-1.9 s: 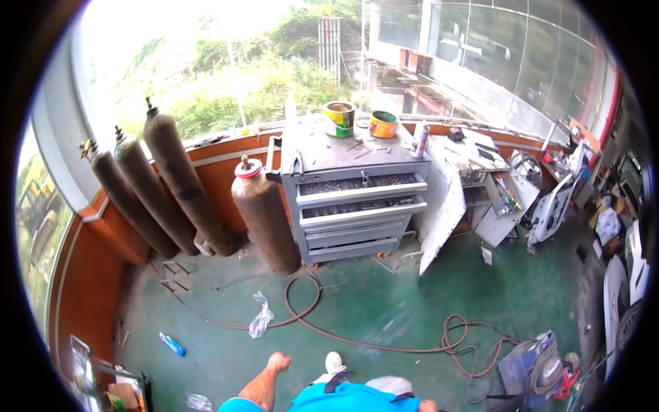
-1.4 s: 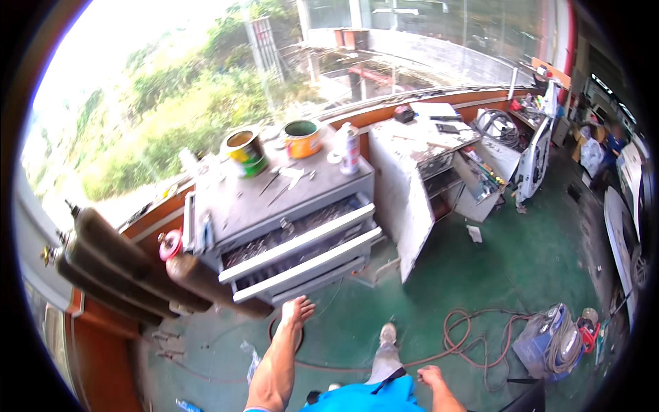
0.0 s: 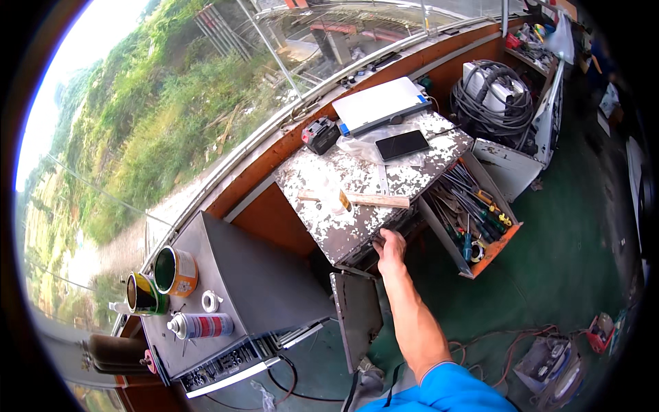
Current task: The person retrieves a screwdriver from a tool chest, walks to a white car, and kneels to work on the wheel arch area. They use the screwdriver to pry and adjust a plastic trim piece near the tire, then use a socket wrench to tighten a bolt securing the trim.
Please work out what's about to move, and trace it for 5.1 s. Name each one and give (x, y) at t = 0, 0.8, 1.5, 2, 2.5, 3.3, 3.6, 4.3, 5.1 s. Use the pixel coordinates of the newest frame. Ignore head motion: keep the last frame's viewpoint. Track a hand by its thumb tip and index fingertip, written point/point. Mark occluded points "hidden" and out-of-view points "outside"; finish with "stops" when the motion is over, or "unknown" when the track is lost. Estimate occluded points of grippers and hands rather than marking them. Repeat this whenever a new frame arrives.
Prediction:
clear-handled test-light screwdriver with wire and clip: hidden hidden hidden hidden (454, 260) hidden hidden outside hidden
metal drawer of wrenches: (379, 242) (401, 257) (397, 268) (397, 268) (397, 268) (397, 268) (397, 268) hidden hidden
left hand: outside outside/(318, 411) (332, 410)/(330, 408) outside (338, 384)/(336, 376) (385, 353)/(409, 360) (433, 408)/(440, 409) outside unknown
right hand: (384, 229)/(383, 229) (424, 269)/(422, 275) (439, 252)/(434, 249) (408, 233)/(416, 228) (484, 247)/(474, 237) unknown

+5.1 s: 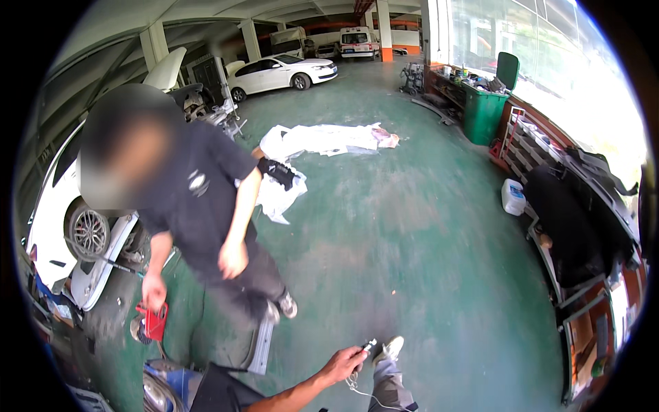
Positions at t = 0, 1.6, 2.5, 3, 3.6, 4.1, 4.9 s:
clear-handled test-light screwdriver with wire and clip: hidden (433, 108) (398, 85) (362, 76) (343, 76) (309, 75) (287, 75)
left hand: (362, 353)/(365, 357) (383, 117)/(378, 117) (374, 89)/(373, 92) (354, 85)/(355, 86) (326, 75)/(326, 76) (306, 86)/(307, 87) (275, 81)/(274, 82)
right hand: outside (435, 113)/(434, 115) (400, 89)/(399, 90) (362, 75)/(361, 76) (344, 80)/(343, 81) (309, 70)/(307, 70) (286, 75)/(286, 76)

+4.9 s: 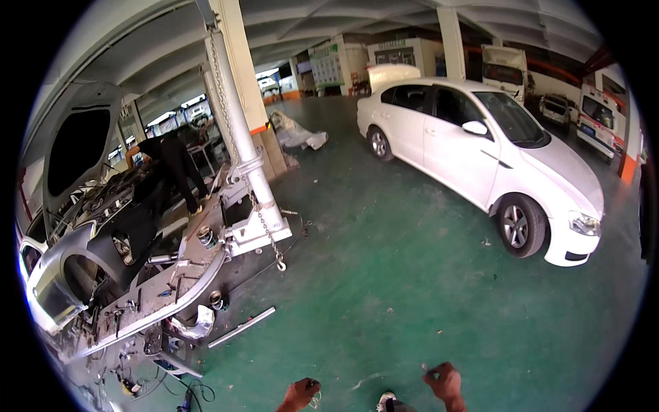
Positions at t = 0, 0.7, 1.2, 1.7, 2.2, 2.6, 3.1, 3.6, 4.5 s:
clear-handled test-light screwdriver with wire and clip: (432, 375) (378, 200) (347, 146) (328, 128) (326, 127) (332, 121) (350, 121) (363, 129) (366, 139)
left hand: (317, 386)/(315, 386) (316, 216)/(314, 218) (326, 152)/(326, 153) (320, 131)/(321, 132) (319, 128)/(318, 130) (321, 124)/(321, 125) (336, 121)/(337, 122) (349, 125)/(351, 126) (360, 137)/(360, 137)
right hand: (424, 379)/(430, 374) (382, 196)/(378, 198) (347, 146)/(347, 145) (327, 129)/(327, 129) (324, 126)/(323, 127) (330, 119)/(330, 120) (350, 119)/(350, 120) (362, 129)/(362, 130) (366, 138)/(367, 138)

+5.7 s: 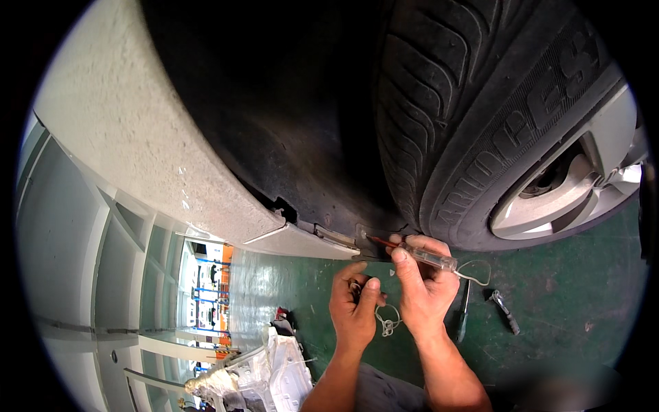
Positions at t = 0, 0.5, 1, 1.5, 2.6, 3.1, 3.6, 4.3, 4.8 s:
clear-handled test-light screwdriver with wire and clip: (420, 254) (419, 261) (418, 255) (421, 254) (413, 265) (420, 271) (417, 252) (376, 203) (419, 254)
right hand: (398, 253)/(408, 240) (399, 254)/(407, 243) (396, 252)/(403, 244) (406, 246)/(407, 242) (390, 253)/(394, 244) (397, 268)/(405, 252) (392, 251)/(401, 237) (359, 217)/(375, 218) (392, 249)/(390, 232)

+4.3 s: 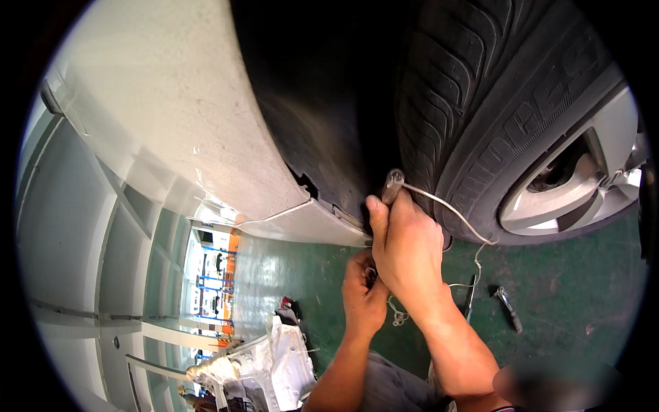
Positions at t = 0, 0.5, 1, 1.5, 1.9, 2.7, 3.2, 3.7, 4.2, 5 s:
clear-handled test-light screwdriver with wire and clip: (390, 192) (429, 243) (428, 243) (430, 241) (431, 238) (409, 274) (437, 250) (426, 249) (426, 248) (433, 246)
left hand: (389, 266)/(377, 251) (386, 263)/(374, 250) (381, 263)/(371, 251) (382, 263)/(370, 251) (379, 256)/(369, 252) (376, 261)/(367, 251) (382, 267)/(369, 252) stops
right hand: (374, 204)/(389, 207) (404, 237)/(402, 221) (402, 237)/(401, 223) (407, 229)/(402, 223) (424, 226)/(404, 222) (384, 252)/(388, 240) (416, 243)/(416, 228) (401, 240)/(403, 226) (400, 241)/(403, 227) (410, 237)/(408, 231)

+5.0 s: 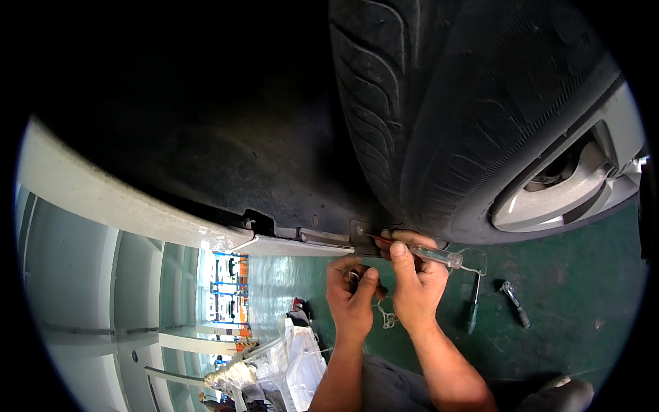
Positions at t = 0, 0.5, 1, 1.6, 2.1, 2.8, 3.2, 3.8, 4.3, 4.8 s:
clear-handled test-light screwdriver with wire and clip: (423, 251) (420, 253) (417, 253) (415, 247) (419, 251) (412, 249) (395, 271) (388, 263) (386, 224) (371, 175)
right hand: (395, 245)/(394, 237) (386, 248)/(392, 233) (381, 245)/(387, 235) (382, 238)/(384, 235) (394, 243)/(390, 235) (387, 242)/(380, 239) (376, 257)/(376, 245) (369, 245)/(373, 234) (356, 235)/(362, 218) (350, 203)/(364, 207)

